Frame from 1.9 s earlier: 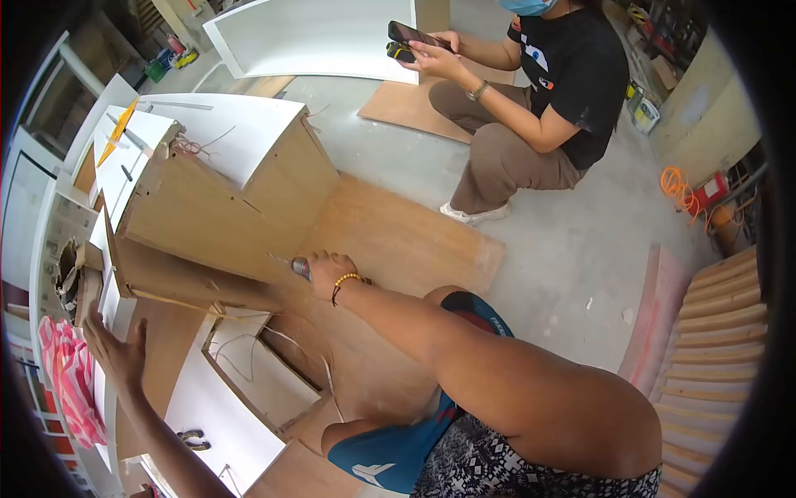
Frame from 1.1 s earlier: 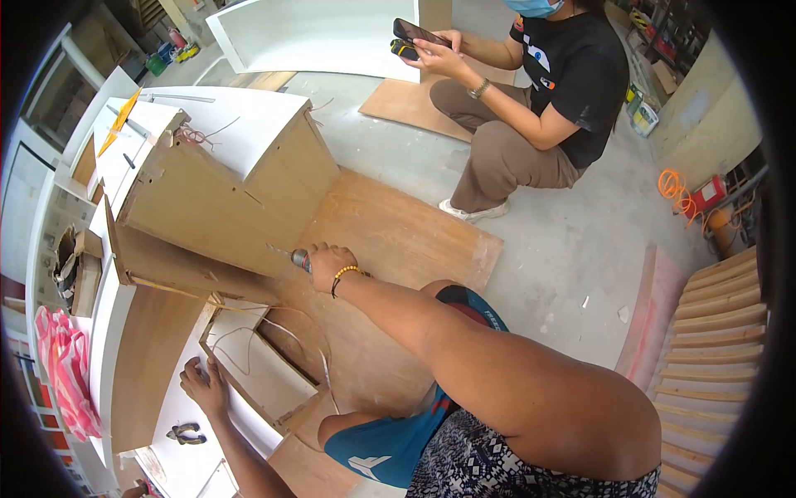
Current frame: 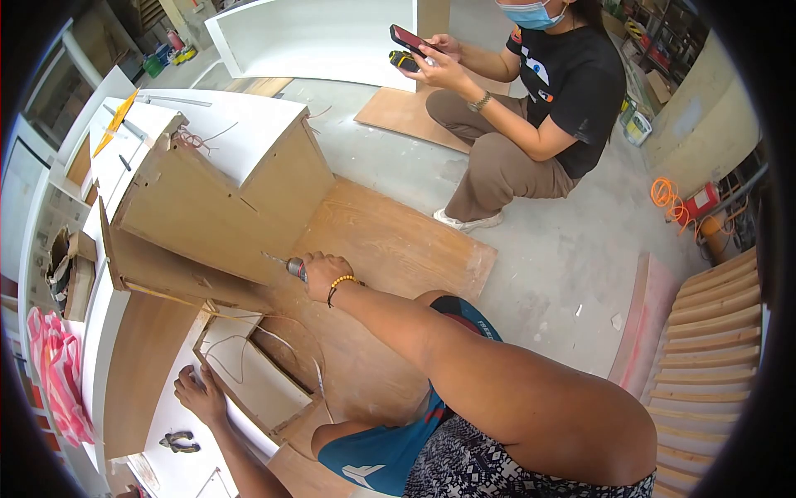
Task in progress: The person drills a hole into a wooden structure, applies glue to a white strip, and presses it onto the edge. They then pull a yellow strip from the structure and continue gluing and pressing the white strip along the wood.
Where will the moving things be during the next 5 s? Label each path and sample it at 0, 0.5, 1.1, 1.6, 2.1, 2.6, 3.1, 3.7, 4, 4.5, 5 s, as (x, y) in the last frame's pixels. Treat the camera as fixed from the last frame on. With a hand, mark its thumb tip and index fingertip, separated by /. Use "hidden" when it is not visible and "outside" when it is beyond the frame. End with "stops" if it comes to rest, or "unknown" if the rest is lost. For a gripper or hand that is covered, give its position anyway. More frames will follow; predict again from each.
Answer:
left hand: (201, 367)/(189, 370) (202, 367)/(190, 370) (203, 367)/(190, 370) (202, 368)/(190, 371) (203, 367)/(190, 371) (221, 353)/(198, 342) unknown

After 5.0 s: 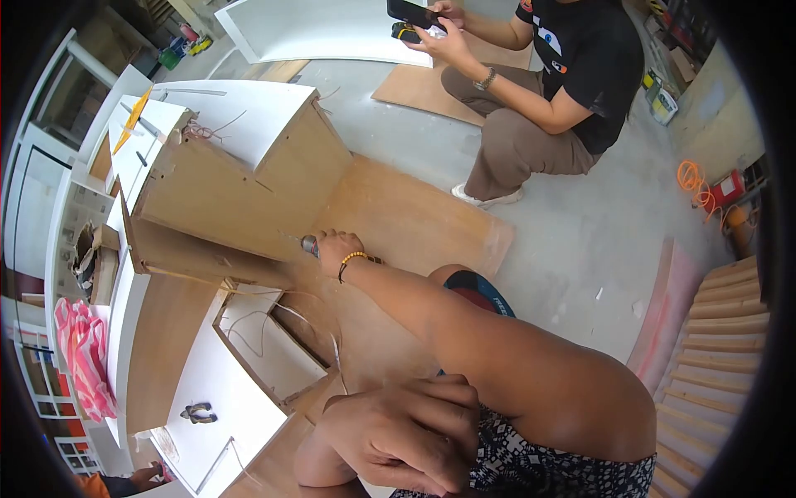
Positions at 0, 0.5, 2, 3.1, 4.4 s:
left hand: outside/(446, 489) (242, 335)/(233, 332) (219, 346)/(211, 347) (218, 346)/(211, 348) unknown

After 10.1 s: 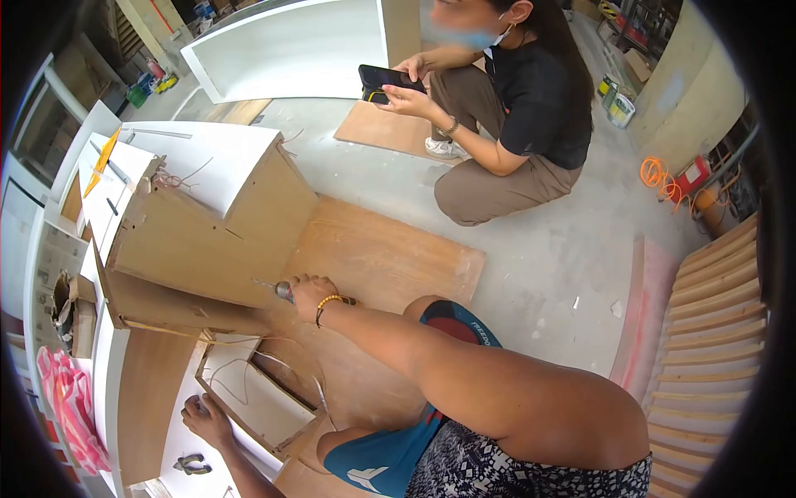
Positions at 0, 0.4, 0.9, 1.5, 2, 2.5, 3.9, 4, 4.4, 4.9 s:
orange cordless drill: (287, 293) (288, 293) (298, 298) (297, 297) (296, 296) (288, 293) (291, 293) (293, 295) (300, 300) (316, 332)
left hand: (203, 397)/(196, 400) (205, 397)/(197, 400) (178, 366)/(171, 362) (145, 347)/(141, 345) (64, 365)/(62, 361) (69, 360)/(67, 356) (194, 377)/(193, 378) (195, 378)/(193, 379) (211, 388)/(205, 388) (211, 389)/(205, 390)
right hand: (304, 303)/(298, 285) (302, 304)/(298, 286) (297, 308)/(300, 285) (297, 310)/(297, 286) (295, 305)/(296, 285) (303, 300)/(300, 282) (294, 301)/(298, 290) (294, 304)/(298, 290) (298, 309)/(299, 285) (167, 341)/(156, 318)

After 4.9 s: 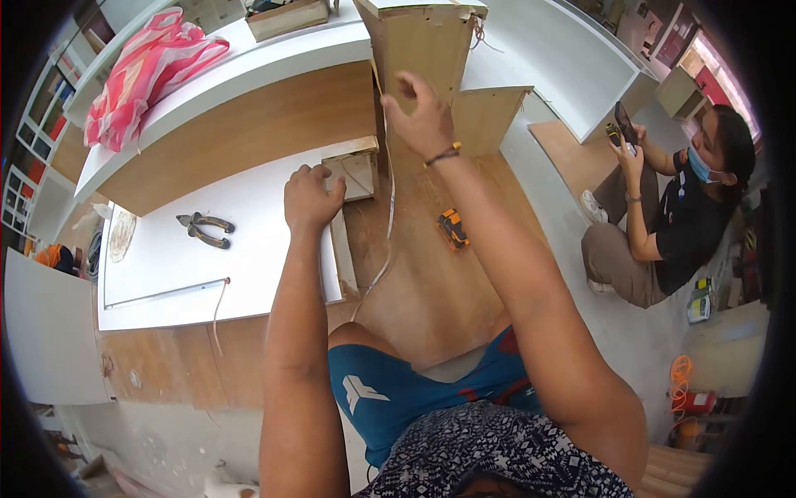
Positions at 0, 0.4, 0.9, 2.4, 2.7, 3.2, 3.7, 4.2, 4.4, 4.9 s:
long thin white strip: (391, 224) (391, 224) (391, 224) (392, 221) (396, 211) (395, 220) (386, 215) (379, 220) (390, 266) (386, 293)
left hand: (339, 180)/(325, 176) (341, 181)/(326, 178) (351, 107)/(348, 106) (363, 59)/(366, 57) (359, 57)/(366, 55) (352, 85)/(357, 85) (353, 127)/(356, 129) (339, 69)/(358, 76) (344, 77)/(352, 82) (345, 71)/(350, 79)
right hand: (388, 102)/(400, 80) (371, 59)/(376, 53) (374, 58)/(374, 53) (378, 58)/(375, 52) (378, 58)/(375, 52) (374, 59)/(374, 53) (370, 57)/(368, 55) (366, 62)/(366, 60) (362, 64)/(361, 62) (366, 62)/(367, 60)

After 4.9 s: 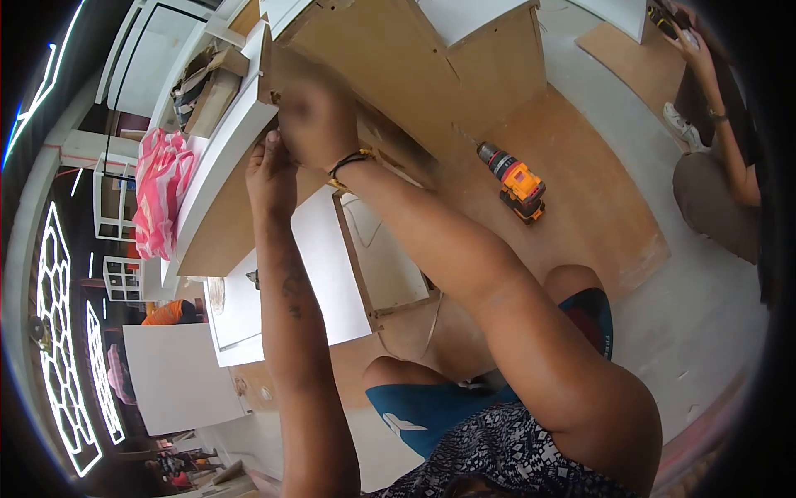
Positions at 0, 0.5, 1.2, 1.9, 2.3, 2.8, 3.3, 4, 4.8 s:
long thin white strip: (438, 305) (405, 315) (410, 220) (418, 229) (439, 315) (421, 296) (412, 275) (404, 305) (402, 315)
left hand: (271, 131)/(287, 130) (262, 145)/(265, 128) (250, 150)/(259, 136) (259, 153)/(271, 136) (294, 149)/(290, 137) (303, 153)/(287, 139) (283, 97)/(285, 81) (286, 90)/(286, 82) (288, 90)/(285, 86)
right hand: (284, 110)/(288, 104) (282, 114)/(283, 105) (278, 118)/(281, 107) (281, 115)/(282, 107) (284, 112)/(286, 99) (290, 99)/(291, 99) (304, 77)/(306, 78) (300, 82)/(301, 78) (303, 93)/(299, 83)

